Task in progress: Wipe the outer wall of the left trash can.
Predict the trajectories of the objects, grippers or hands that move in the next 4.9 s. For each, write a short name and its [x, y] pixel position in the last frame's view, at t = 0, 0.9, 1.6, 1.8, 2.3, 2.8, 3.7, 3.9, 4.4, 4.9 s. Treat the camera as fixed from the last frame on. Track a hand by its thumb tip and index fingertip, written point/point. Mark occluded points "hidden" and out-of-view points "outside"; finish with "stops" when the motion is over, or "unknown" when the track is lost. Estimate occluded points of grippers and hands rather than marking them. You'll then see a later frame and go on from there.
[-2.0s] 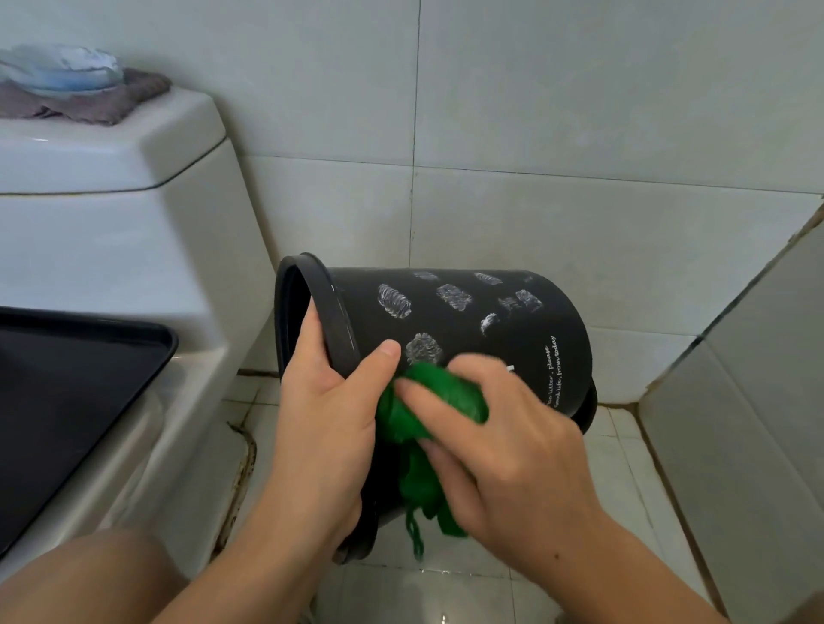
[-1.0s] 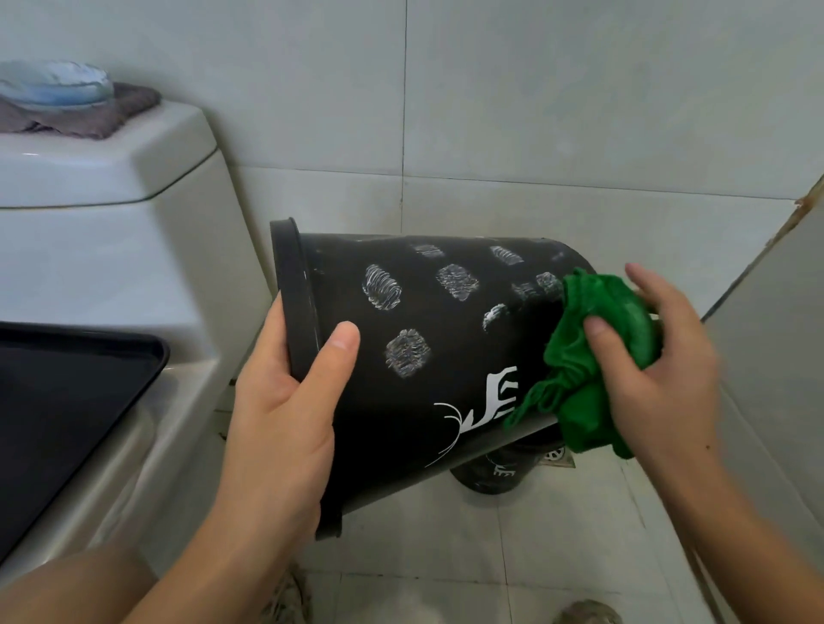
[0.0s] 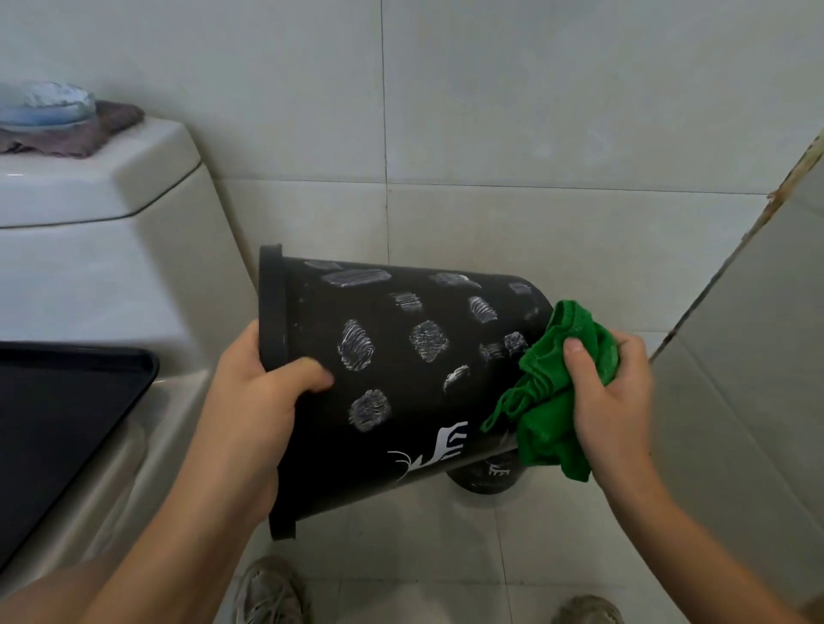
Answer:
black trash can with white marks: [397, 376] [394, 372] [407, 360] [400, 375] [406, 351] [425, 355] [416, 352] [424, 355] [396, 369] [424, 354]
green cloth: [554, 392] [497, 408] [421, 430] [446, 411] [448, 403] [429, 435] [439, 412] [419, 427] [429, 409] [411, 448]
left hand: [338, 379]/[339, 339] [354, 348]/[270, 252] [380, 351]/[286, 260] [375, 359]/[289, 261] [410, 371]/[334, 261] [397, 369]/[328, 266] [404, 360]/[343, 264] [363, 340]/[300, 250] [353, 338]/[284, 255] [381, 364]/[323, 269]
right hand: [570, 338]/[585, 338] [501, 365]/[509, 322] [424, 403]/[409, 357] [450, 353]/[439, 313] [450, 341]/[442, 308] [421, 386]/[420, 349] [441, 356]/[435, 317] [422, 385]/[418, 343] [433, 361]/[434, 326] [405, 389]/[396, 356]

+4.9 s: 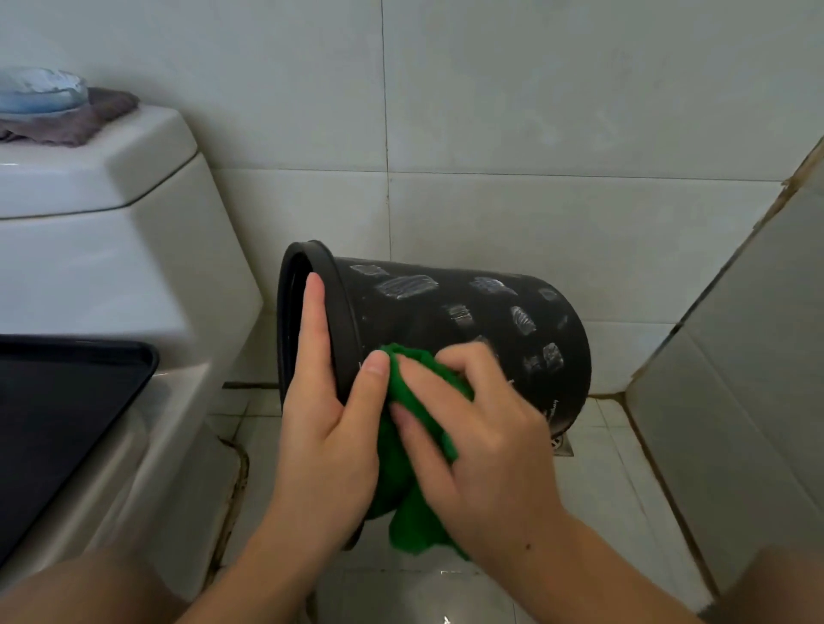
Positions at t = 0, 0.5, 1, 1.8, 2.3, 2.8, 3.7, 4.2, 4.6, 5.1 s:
black trash can with white marks: [425, 347] [458, 364] [435, 358] [405, 361] [395, 348] [400, 339] [390, 339] [382, 330] [379, 342] [384, 343]
green cloth: [412, 444] [441, 441] [413, 452] [440, 407] [547, 353] [554, 347] [547, 368] [536, 374] [550, 355] [470, 398]
left hand: [380, 358]/[319, 259] [423, 372]/[367, 284] [390, 320]/[323, 259] [361, 335]/[275, 240] [318, 341]/[247, 226] [336, 356]/[252, 227] [327, 365]/[233, 215] [331, 344]/[217, 215] [323, 348]/[209, 219] [315, 320]/[212, 245]
right hand: [405, 384]/[397, 350] [424, 365]/[407, 328] [395, 392]/[378, 362] [447, 353]/[441, 317] [558, 293]/[561, 263] [565, 277]/[566, 252] [560, 301]/[562, 280] [548, 310]/[551, 281] [572, 290]/[573, 264] [483, 343]/[484, 305]

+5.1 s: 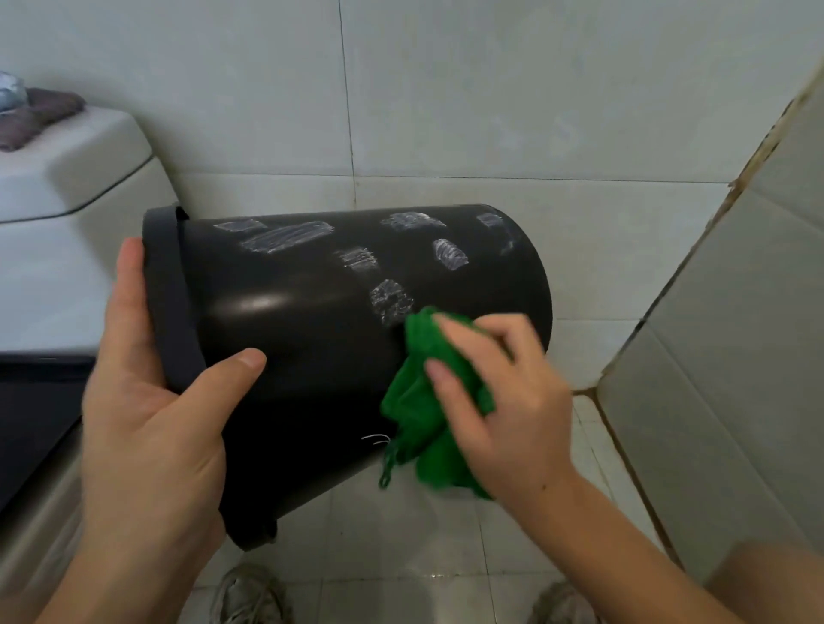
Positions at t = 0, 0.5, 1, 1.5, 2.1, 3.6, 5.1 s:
black trash can with white marks: [341, 350] [339, 357] [349, 360] [332, 381] [332, 389] [327, 386] [354, 359]
green cloth: [431, 401] [464, 383] [477, 375] [498, 406] [506, 383] [485, 370] [543, 369]
left hand: [264, 329]/[155, 254] [272, 347]/[162, 254] [281, 350]/[166, 259] [266, 352]/[178, 252] [276, 358]/[199, 259] [256, 354]/[179, 245] [274, 362]/[197, 221]
right hand: [442, 346]/[443, 308] [473, 322]/[473, 290] [478, 313]/[489, 276] [489, 367]/[494, 296] [510, 360]/[492, 340] [487, 378]/[482, 276] [550, 335]/[538, 296]

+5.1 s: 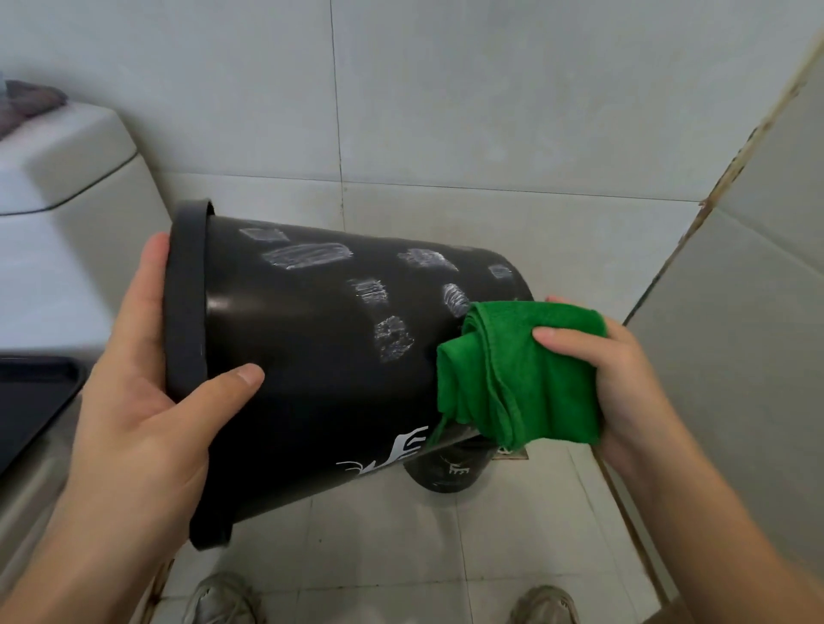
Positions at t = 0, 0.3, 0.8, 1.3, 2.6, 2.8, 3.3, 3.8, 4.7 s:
black trash can with white marks: [337, 363] [353, 327] [331, 376] [325, 361] [339, 367] [352, 373] [356, 368] [370, 362] [352, 358]
green cloth: [521, 376] [516, 381] [481, 387] [484, 366] [467, 344] [468, 350] [399, 402] [445, 364] [519, 333]
left hand: [257, 365]/[183, 224] [256, 412]/[264, 331] [257, 344]/[266, 284] [259, 354]/[259, 289] [297, 367]/[298, 300] [306, 369]/[307, 302] [351, 384]/[322, 307] [341, 374]/[315, 296] [289, 367]/[290, 298]
right hand: [528, 343]/[518, 305] [524, 357]/[526, 328] [486, 358]/[500, 329] [509, 329]/[530, 289] [421, 360]/[469, 274] [447, 355]/[455, 299] [386, 427]/[380, 347] [429, 374]/[428, 306] [505, 334]/[511, 275]

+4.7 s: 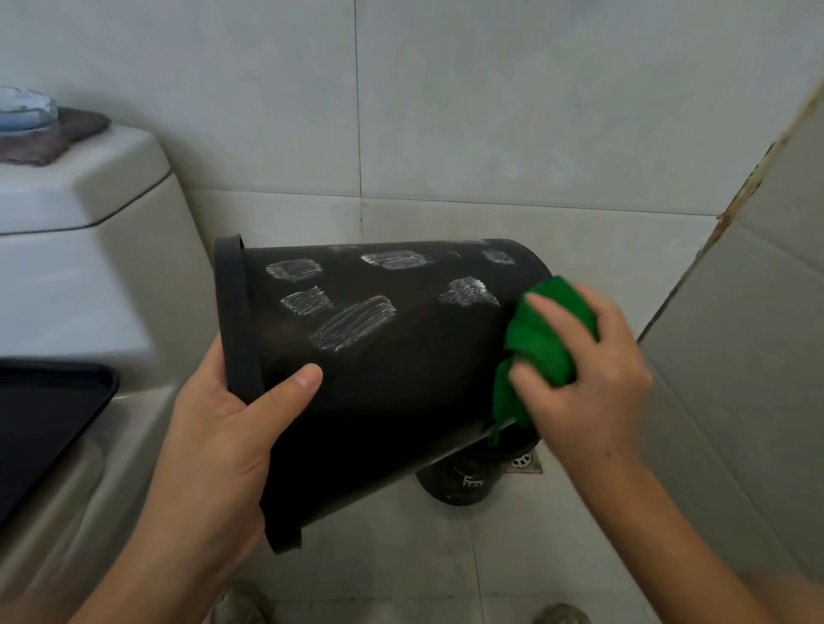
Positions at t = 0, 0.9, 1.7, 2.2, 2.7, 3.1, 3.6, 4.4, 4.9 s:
black trash can with white marks: [380, 371] [390, 358] [380, 355] [383, 345] [388, 352] [382, 349] [390, 353] [393, 364] [392, 350]
green cloth: [538, 347] [548, 342] [500, 367] [510, 354] [480, 387] [525, 363] [481, 367] [455, 376] [408, 431]
left hand: [321, 378]/[322, 312] [344, 412]/[347, 328] [369, 423]/[369, 342] [365, 413]/[364, 335] [341, 396]/[342, 317] [344, 405]/[335, 323] [372, 409]/[369, 331] [411, 399]/[396, 330] [368, 381]/[380, 327]
right hand: [524, 348]/[529, 291] [543, 328]/[545, 284] [487, 367]/[476, 315] [506, 345]/[493, 296] [464, 390]/[462, 336] [518, 349]/[510, 307] [468, 365]/[463, 314] [436, 377]/[443, 294] [385, 429]/[396, 353]

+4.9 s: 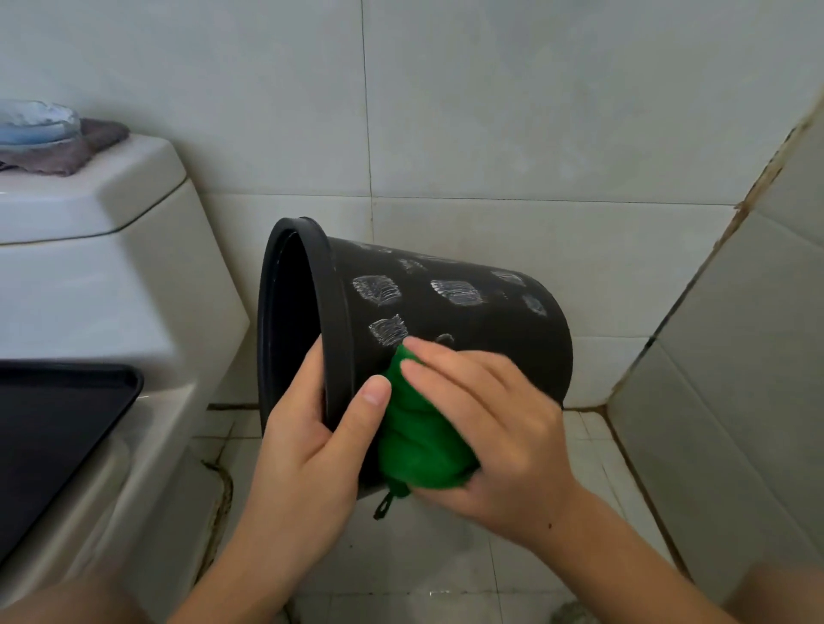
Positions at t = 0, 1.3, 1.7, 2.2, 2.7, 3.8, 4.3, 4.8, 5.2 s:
black trash can with white marks: [406, 345] [398, 356] [397, 361] [398, 369] [415, 370] [407, 374] [410, 350] [389, 345] [369, 372]
green cloth: [422, 425] [437, 387] [429, 409] [438, 376] [510, 362] [566, 352] [588, 380] [566, 366] [539, 391]
left hand: [382, 376]/[393, 323] [408, 394]/[402, 328] [411, 395]/[402, 329] [416, 396]/[411, 328] [382, 397]/[392, 345] [364, 427]/[368, 352] [336, 399]/[332, 326] [317, 401]/[308, 320] [263, 416]/[262, 293]
right hand: [400, 423]/[409, 348] [413, 379]/[421, 309] [407, 402]/[403, 335] [412, 363]/[411, 303] [484, 353]/[513, 284] [573, 301]/[556, 298] [571, 325]/[580, 330] [557, 320]/[564, 309] [538, 342]/[551, 332]

